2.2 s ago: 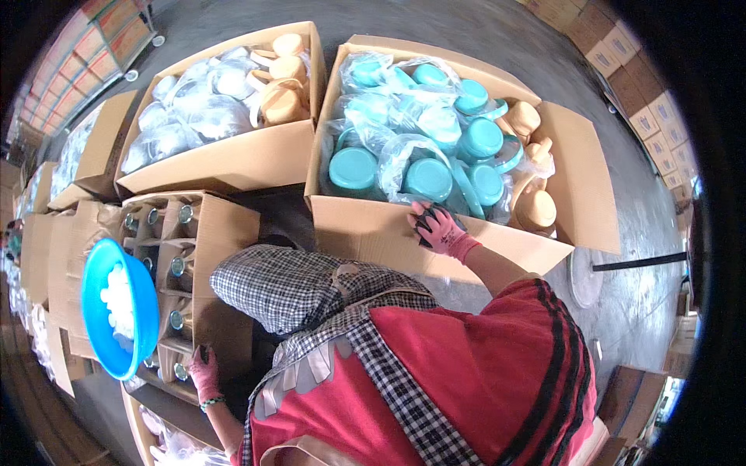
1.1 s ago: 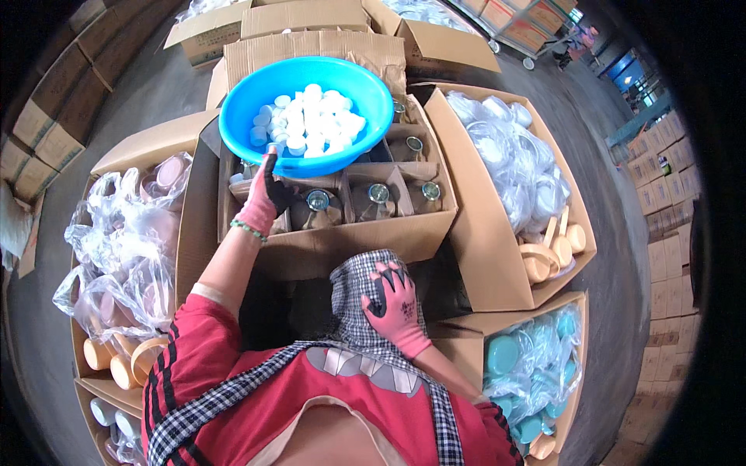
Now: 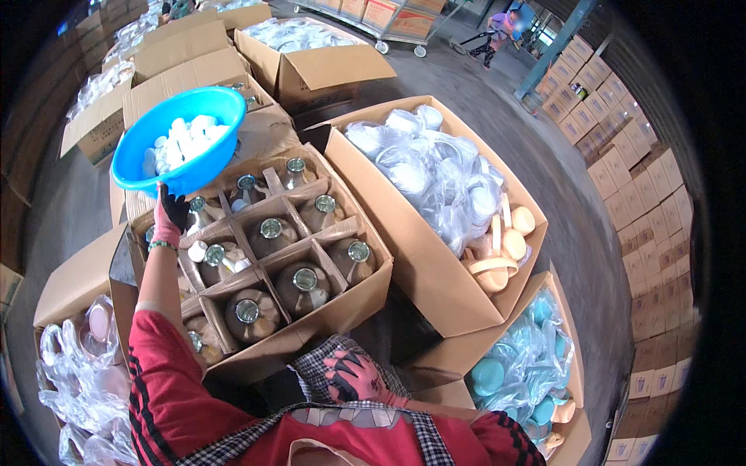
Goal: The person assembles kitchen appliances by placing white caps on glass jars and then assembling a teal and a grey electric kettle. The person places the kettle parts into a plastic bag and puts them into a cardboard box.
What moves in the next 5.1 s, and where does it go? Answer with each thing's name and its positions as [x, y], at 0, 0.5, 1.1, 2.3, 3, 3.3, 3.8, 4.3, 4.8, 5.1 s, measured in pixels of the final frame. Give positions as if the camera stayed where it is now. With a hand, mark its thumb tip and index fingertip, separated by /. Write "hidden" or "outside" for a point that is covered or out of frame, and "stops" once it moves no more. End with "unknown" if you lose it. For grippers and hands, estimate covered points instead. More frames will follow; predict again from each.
blue plastic basin: [179, 140] [173, 158] [173, 158] [192, 162] [170, 173] stops
white screw cap: [196, 252] [196, 252] [196, 252] [196, 252] [169, 276] [194, 340] [191, 342] stops
white screw cap: hidden hidden [159, 311] [159, 311] [159, 311] [159, 311] [159, 311] [152, 307] [145, 303] [141, 301]
left hand: [159, 183]/[174, 182] [236, 336]/[216, 309] [229, 357]/[212, 344] [182, 178]/[168, 153] [180, 284]/[160, 258] [200, 349]/[189, 328] [216, 326]/[205, 324] [163, 295]/[154, 290] [169, 298]/[166, 295] [151, 298]/[135, 286]
right hand: [334, 386]/[329, 372] [324, 394]/[323, 374] [332, 399]/[332, 381] [339, 383]/[334, 370] [328, 386]/[325, 374] [315, 389]/[312, 377] [278, 293]/[279, 284] [235, 262]/[251, 255] [239, 258]/[248, 256] [256, 265]/[254, 245]

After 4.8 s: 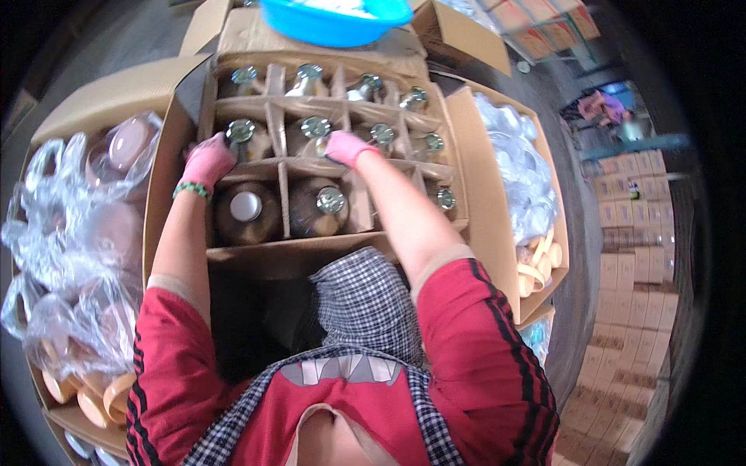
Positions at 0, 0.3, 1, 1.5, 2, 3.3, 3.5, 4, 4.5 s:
white screw cap: [210, 139] [208, 133] hidden hidden hidden [328, 199] stops
white screw cap: [323, 147] [361, 149] [383, 191] hidden hidden [398, 194] stops
white screw cap: [354, 94] [354, 94] [354, 94] [354, 94] hidden [351, 101] [355, 101] [445, 197] hidden
left hand: [228, 150]/[222, 146] [216, 138]/[206, 115] [332, 202]/[322, 175] [337, 208]/[336, 184] [348, 209]/[338, 189] [407, 254]/[410, 235] [405, 262]/[411, 239] [405, 260]/[407, 240] [410, 263]/[412, 244]
right hand: [321, 146]/[327, 148] [356, 159]/[366, 139] [372, 196]/[386, 173] [372, 193]/[390, 176] [381, 182]/[398, 181] [347, 104]/[361, 108] [350, 101]/[361, 98] [442, 202]/[453, 194] [427, 186]/[437, 184]

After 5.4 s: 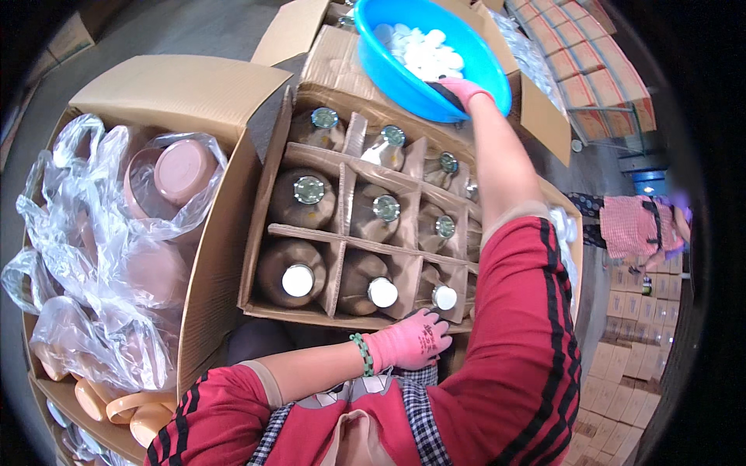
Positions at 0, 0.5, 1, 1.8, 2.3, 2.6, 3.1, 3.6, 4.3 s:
blue plastic basin: [429, 56] [435, 72] [454, 89] [442, 98] [450, 103] [421, 101] [398, 94] [425, 99] [420, 100]
left hand: [434, 361]/[439, 343] [428, 355]/[434, 337] [436, 349]/[447, 325] [350, 160]/[353, 161] [387, 170]/[384, 168] [392, 179]/[390, 175] [391, 171]/[386, 167] [401, 182]/[395, 180] [397, 180]/[391, 175]
right hand: [424, 79]/[427, 75] [408, 97]/[420, 91] [400, 118]/[452, 99] [403, 126]/[437, 113] [387, 152]/[422, 114] [379, 139]/[404, 114] [376, 141]/[400, 106] [385, 128]/[394, 133] [420, 134]/[403, 143]

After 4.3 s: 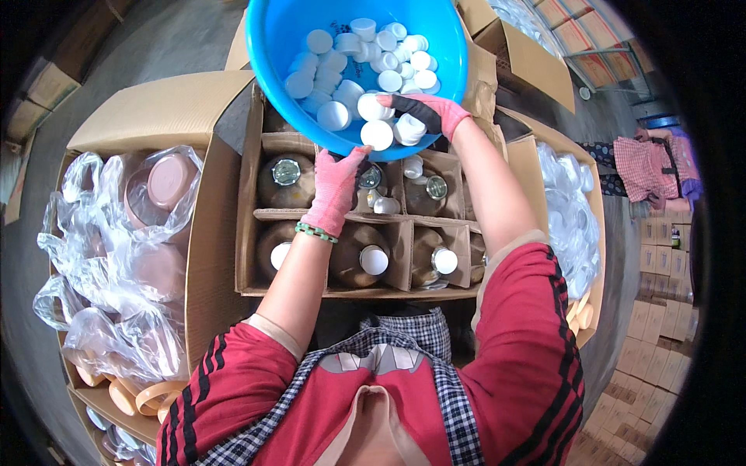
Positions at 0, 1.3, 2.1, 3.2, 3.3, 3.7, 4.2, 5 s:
blue plastic basin: [357, 64] [369, 19] [379, 61] stops
white screw cap: [373, 107] [409, 276] [360, 281] [391, 284] [389, 284] [387, 279] [371, 169] [373, 169]
white screw cap: [409, 129] [411, 327] [370, 318] [403, 326] [403, 327] [400, 327] [395, 320] [484, 190]
left hand: [366, 147]/[362, 144] [326, 61]/[322, 53] [295, 163]/[272, 143] [301, 185]/[293, 165] [297, 182]/[292, 164] [402, 297]/[405, 269] [379, 180]/[369, 159] [385, 188]/[383, 165]
right hand: [381, 98]/[374, 111] [438, 286]/[395, 282] [374, 286]/[367, 260] [415, 285]/[385, 277] [415, 286]/[383, 279] [408, 295]/[391, 284] [415, 287]/[386, 285] [471, 191]/[490, 180]

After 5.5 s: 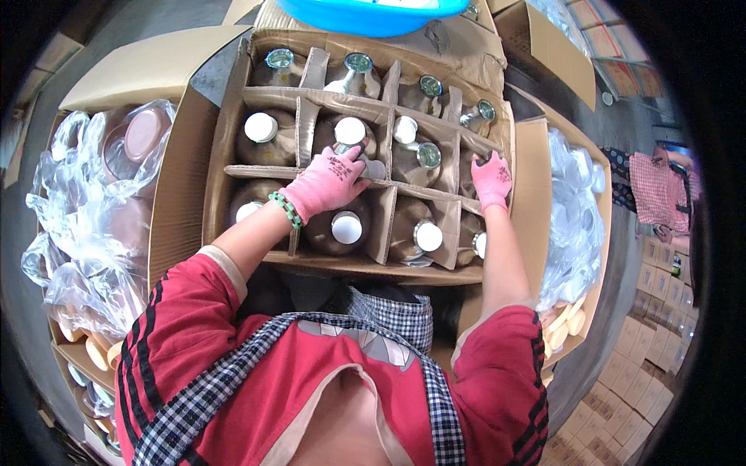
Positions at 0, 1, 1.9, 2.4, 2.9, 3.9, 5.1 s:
white screw cap: [404, 129] [425, 155] [414, 149] [432, 156] stops
white screw cap: [373, 170] [373, 170] [373, 170] [370, 168] [366, 166] [450, 150] [417, 82]
left hand: [362, 182]/[359, 166] [337, 169]/[330, 148] [294, 47]/[273, 33] [306, 64]/[294, 52] [307, 12]/[308, 19] [354, 92]/[334, 80] [381, 81]/[372, 55]
right hand: [475, 156]/[492, 155] [419, 159]/[430, 139] [411, 141]/[425, 141] [358, 174]/[384, 155] [370, 172]/[376, 156] [474, 150]/[457, 136] [412, 83]/[431, 77]

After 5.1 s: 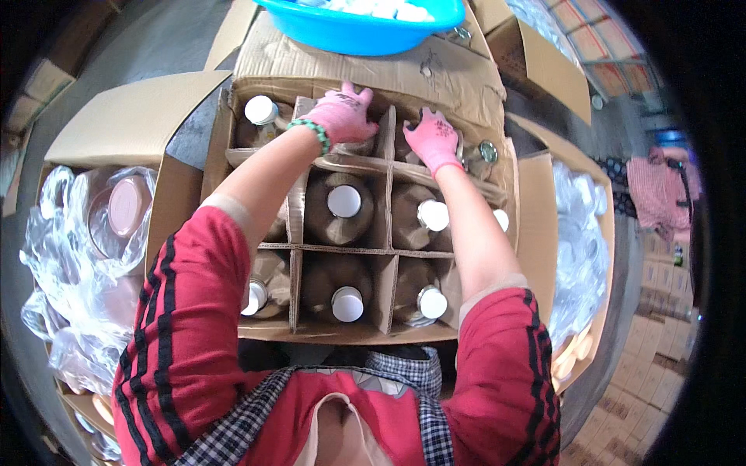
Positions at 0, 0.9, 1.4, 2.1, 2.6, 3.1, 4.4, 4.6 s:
blue plastic basin: [361, 21] [402, 26] [379, 32] [388, 11] stops
white screw cap: [411, 126] [430, 130] stops
white screw cap: hidden hidden [518, 71] [480, 146] [486, 148] [492, 151] stops
left hand: [373, 128]/[362, 98] [356, 98]/[347, 72] [362, 62]/[351, 30] [373, 379]/[386, 331] [364, 361]/[378, 326] [339, 349]/[350, 317] [301, 396]/[315, 383] [354, 381]/[372, 366]
right hand: [406, 125]/[425, 116] [415, 54]/[431, 37] [505, 70]/[518, 67] [471, 148]/[492, 136] [464, 137]/[479, 134] [426, 332]/[456, 298] [467, 459]/[480, 455] [442, 465]/[459, 463]

